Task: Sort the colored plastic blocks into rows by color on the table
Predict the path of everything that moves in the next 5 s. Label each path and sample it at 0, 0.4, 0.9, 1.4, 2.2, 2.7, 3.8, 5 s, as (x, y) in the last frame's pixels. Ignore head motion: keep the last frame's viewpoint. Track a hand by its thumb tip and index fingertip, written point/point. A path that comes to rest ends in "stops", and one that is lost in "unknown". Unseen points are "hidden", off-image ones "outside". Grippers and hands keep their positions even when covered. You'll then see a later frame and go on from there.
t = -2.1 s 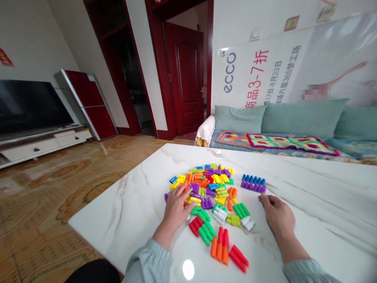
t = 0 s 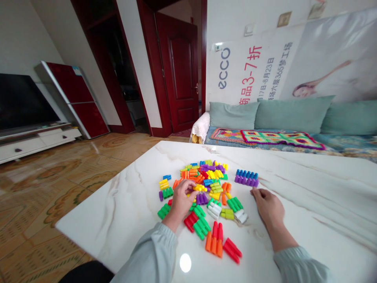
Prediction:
green three-peg block: (235, 204) (235, 204) (235, 204) (234, 202) (250, 183) (250, 182) (242, 185) (240, 185)
left hand: (196, 191)/(196, 187) (196, 189)/(194, 185) (193, 186)/(195, 184) (190, 186)/(194, 184) (190, 185)/(194, 185) (191, 185)/(195, 184) (194, 187)/(195, 184) (190, 186)/(193, 183)
right hand: (254, 188)/(252, 194) (254, 189)/(252, 194) (254, 188)/(253, 194) (230, 205)/(237, 196) (247, 186)/(247, 182) (249, 185)/(250, 181) (245, 185)/(243, 180) (199, 238)/(200, 222)

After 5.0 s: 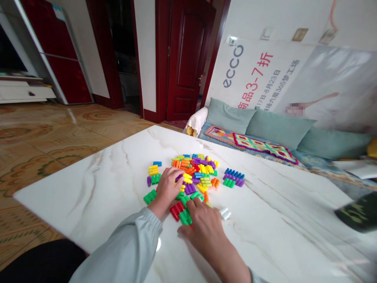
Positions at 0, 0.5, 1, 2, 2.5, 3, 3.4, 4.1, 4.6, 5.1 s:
green three-peg block: (185, 217) (184, 213) (198, 192) (244, 189) (241, 188) stops
red three-peg block: (177, 210) (177, 210) (188, 188) (182, 177) (182, 178) (187, 172) (188, 172) (197, 199) (195, 199) (206, 190)
left hand: (182, 176)/(185, 173) (182, 176)/(185, 174) (185, 177)/(190, 174) (187, 175)/(185, 173) (188, 176)/(186, 173) (189, 177)/(185, 169) (189, 177)/(186, 170) (196, 196)/(201, 198) (197, 196)/(196, 204) (194, 187)/(196, 188)
right hand: (184, 226)/(187, 211) (187, 217)/(187, 211) (200, 195)/(198, 194) (249, 191)/(245, 187) (246, 189)/(242, 183) (251, 187)/(253, 183) (240, 186)/(238, 184) (201, 200)/(199, 189) (198, 200)/(196, 192) (212, 191)/(213, 187)

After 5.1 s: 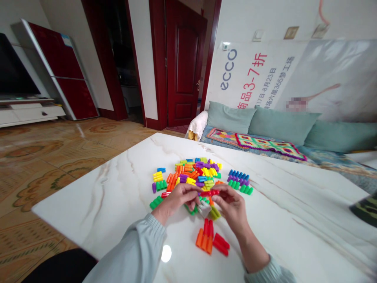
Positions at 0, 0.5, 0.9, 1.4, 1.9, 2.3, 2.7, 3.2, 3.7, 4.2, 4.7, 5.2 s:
red three-peg block: (210, 193) (245, 182) (233, 192) stops
red block: (199, 171) (199, 171) (199, 171) (199, 171) (199, 171) (199, 171) (198, 169) (197, 167) (208, 192) (247, 199) (247, 195) (247, 195)
left hand: (198, 191)/(200, 192) (163, 169)/(164, 167) (167, 170)/(168, 168) (168, 170)/(170, 169) (169, 171)/(170, 169) (171, 171)/(172, 170) (176, 172)/(178, 172) (188, 177)/(187, 169) (206, 202)/(208, 190) (200, 194)/(203, 192) (198, 192)/(201, 192) (198, 191)/(200, 192)
right hand: (215, 194)/(216, 190) (247, 185)/(251, 182) (238, 192)/(237, 189) (237, 192)/(236, 189) (237, 192)/(236, 190) (240, 189)/(239, 185) (205, 171)/(202, 166) (196, 169)/(197, 169) (206, 190)/(213, 186) (244, 199)/(246, 200) (248, 198)/(246, 194) (248, 198)/(247, 194)

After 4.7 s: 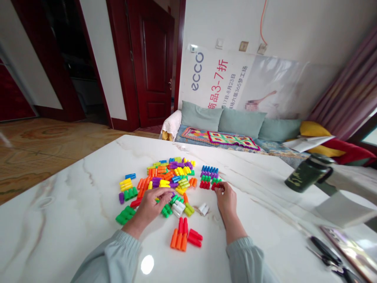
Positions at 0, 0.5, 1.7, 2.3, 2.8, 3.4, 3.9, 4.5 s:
red two-peg block: (136, 203) (136, 203) (136, 203) (137, 203) (138, 203) (169, 183) (181, 200) (181, 201)
left hand: (170, 194)/(174, 192) (170, 193)/(173, 193) (176, 214)/(189, 206) (151, 196)/(159, 188) (132, 211)/(142, 197) (168, 184)/(167, 180) (179, 199)/(183, 197) (180, 199)/(184, 197)
right hand: (218, 188)/(216, 186) (218, 189)/(217, 186) (219, 185)/(219, 182) (218, 185)/(217, 183) (217, 185)/(216, 184) (209, 185)/(207, 184) (182, 202)/(180, 199) (185, 203)/(181, 201)

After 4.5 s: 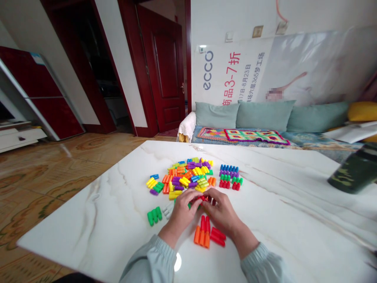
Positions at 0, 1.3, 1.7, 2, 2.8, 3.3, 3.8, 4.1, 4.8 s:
orange two-peg block: (166, 188) (169, 192) (169, 192) (168, 191) (186, 192) (192, 194) (192, 194) (180, 196) (180, 197)
orange three-peg block: (202, 237) (202, 237) (202, 237) (202, 237) (202, 237) (202, 237) (197, 236) (199, 200) (195, 193)
red two-peg block: (205, 223) (205, 223) (205, 223) (205, 223) (205, 223) (205, 223) (203, 229) (207, 204) (208, 204)
left hand: (199, 198)/(203, 196) (169, 190)/(168, 183) (173, 191)/(170, 184) (168, 191)/(170, 185) (188, 190)/(188, 184) (194, 196)/(193, 186) (193, 195)/(192, 185) (186, 187)/(190, 182) (195, 194)/(196, 187)
right hand: (205, 202)/(201, 199) (204, 201)/(202, 198) (204, 201)/(202, 198) (205, 198)/(203, 196) (205, 197)/(202, 195) (199, 218)/(196, 211) (202, 245)/(192, 228) (196, 207)/(198, 194) (195, 200)/(197, 191)

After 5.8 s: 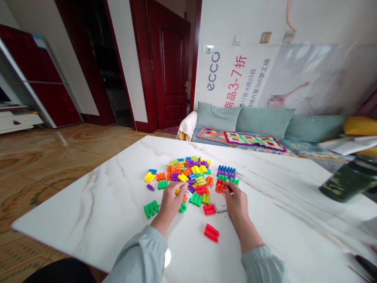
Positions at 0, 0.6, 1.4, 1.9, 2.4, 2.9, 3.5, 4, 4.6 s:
orange three-peg block: (161, 176) (161, 176) hidden hidden hidden (165, 185) (172, 177) (199, 191) (244, 179)
green three-peg block: (163, 185) (163, 185) hidden hidden hidden (166, 190) (168, 184) (191, 199) (180, 182)
left hand: (188, 186)/(190, 185) (178, 181)/(182, 179) (164, 181)/(166, 174) (164, 181)/(168, 175) (165, 182)/(168, 177) (167, 188)/(164, 179) (176, 180)/(176, 171) (195, 185)/(197, 181) (186, 184)/(184, 179)
right hand: (225, 189)/(223, 186) (226, 189)/(223, 184) (196, 206)/(198, 212) (195, 205)/(196, 210) (197, 204)/(195, 209) (197, 203)/(195, 207) (197, 201)/(195, 205) (199, 194)/(198, 195) (241, 183)/(240, 181)

